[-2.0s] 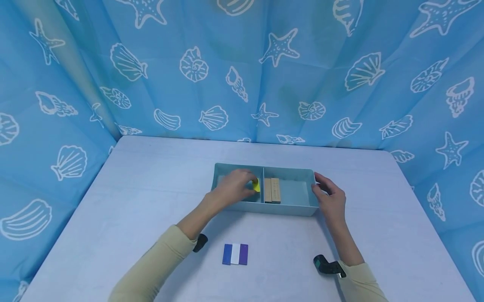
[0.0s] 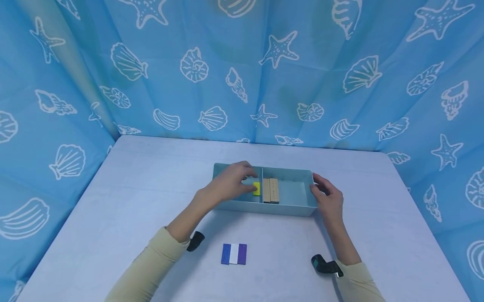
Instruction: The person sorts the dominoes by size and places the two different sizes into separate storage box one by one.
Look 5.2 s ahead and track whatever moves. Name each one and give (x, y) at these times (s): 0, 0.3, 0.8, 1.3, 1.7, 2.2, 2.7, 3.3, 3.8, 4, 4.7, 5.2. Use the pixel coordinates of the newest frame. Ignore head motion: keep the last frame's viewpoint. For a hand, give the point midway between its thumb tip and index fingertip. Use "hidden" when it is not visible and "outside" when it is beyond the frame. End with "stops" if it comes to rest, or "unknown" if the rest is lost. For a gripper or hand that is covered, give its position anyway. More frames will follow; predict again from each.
white domino: (234, 253) (234, 253) (234, 253) (234, 257) (234, 257) (235, 257) (237, 243) (246, 198) (250, 187) stops
left hand: (260, 182) (255, 199) (243, 247) (242, 256) (241, 255) (243, 255) (244, 242) (251, 201) (255, 187) (257, 188) stops

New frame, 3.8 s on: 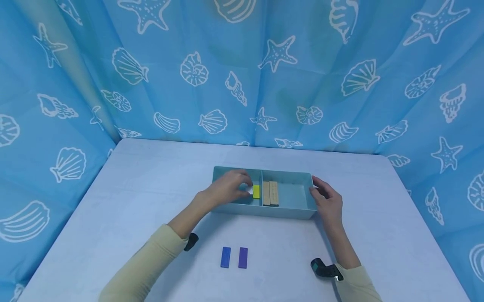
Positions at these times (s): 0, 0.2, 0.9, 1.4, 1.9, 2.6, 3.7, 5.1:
blue domino: (225, 257) (225, 257) (225, 257) (225, 257) (225, 257) (225, 257) (225, 258) (236, 229)
left hand: (255, 190) (256, 191) (257, 192) (258, 192) (255, 185) (243, 226) (231, 256) (240, 229)

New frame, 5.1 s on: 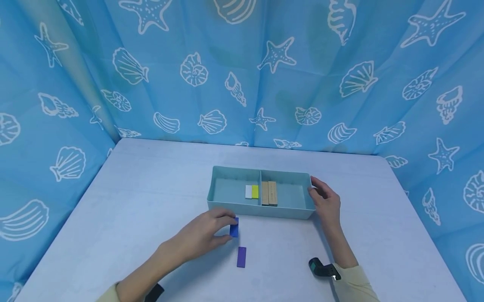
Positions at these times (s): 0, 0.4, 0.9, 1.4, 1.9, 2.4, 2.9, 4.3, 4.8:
blue domino: (234, 227) (244, 208) (249, 190) (254, 189) stops
left hand: (239, 229) (248, 209) (253, 191) (258, 189) (259, 190) (259, 190) (260, 187) (254, 253) (247, 257)

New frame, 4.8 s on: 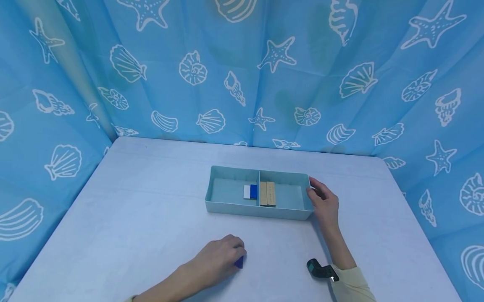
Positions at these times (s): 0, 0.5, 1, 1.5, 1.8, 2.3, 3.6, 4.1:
purple domino: (239, 260) (239, 260) (239, 258) (241, 237) (243, 211) (248, 191) (248, 191) hidden
left hand: (245, 258) (245, 256) (244, 256) (246, 238) (249, 212) (253, 191) (253, 191) unknown

